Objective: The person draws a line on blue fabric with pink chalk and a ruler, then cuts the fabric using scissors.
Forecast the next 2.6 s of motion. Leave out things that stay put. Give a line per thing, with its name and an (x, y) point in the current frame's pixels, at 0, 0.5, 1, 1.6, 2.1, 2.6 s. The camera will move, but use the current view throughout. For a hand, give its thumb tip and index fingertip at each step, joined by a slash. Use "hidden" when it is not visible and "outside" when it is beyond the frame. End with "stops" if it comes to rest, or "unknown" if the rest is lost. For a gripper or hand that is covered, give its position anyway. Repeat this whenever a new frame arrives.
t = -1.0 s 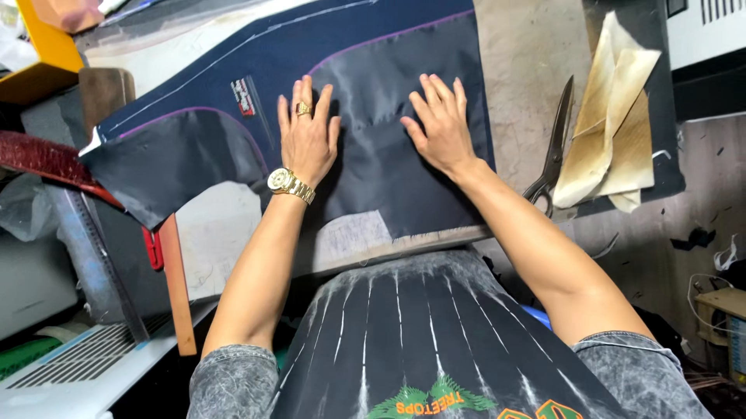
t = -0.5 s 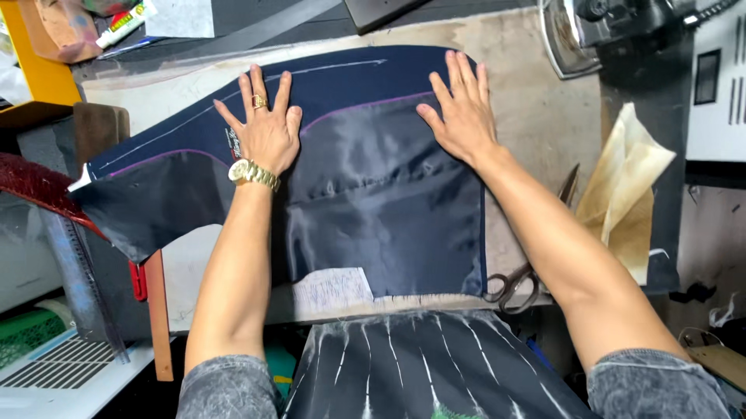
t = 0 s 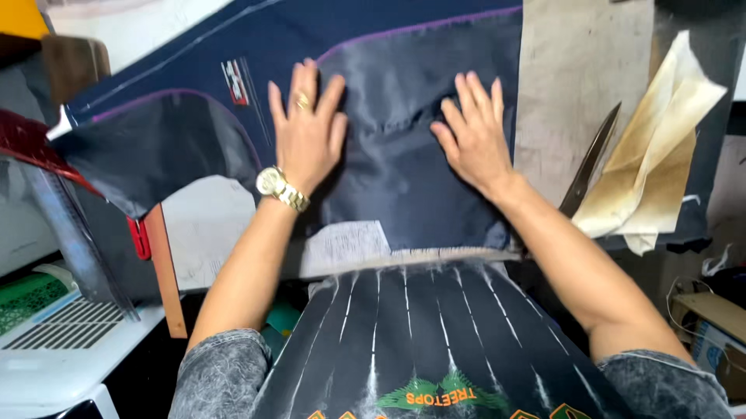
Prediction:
navy jacket panel with dark lining: (326, 116) (326, 116) (326, 116) (316, 123) (306, 110) (297, 121)
left hand: (339, 110)/(338, 75) (362, 189)/(361, 161) (232, 126)/(217, 99) (147, 66)/(116, 76) (232, 84)/(213, 39) (328, 176)/(323, 139)
right hand: (435, 118)/(445, 100) (406, 200)/(414, 184) (504, 142)/(517, 131) outside (448, 26)/outside (400, 171)/(409, 152)

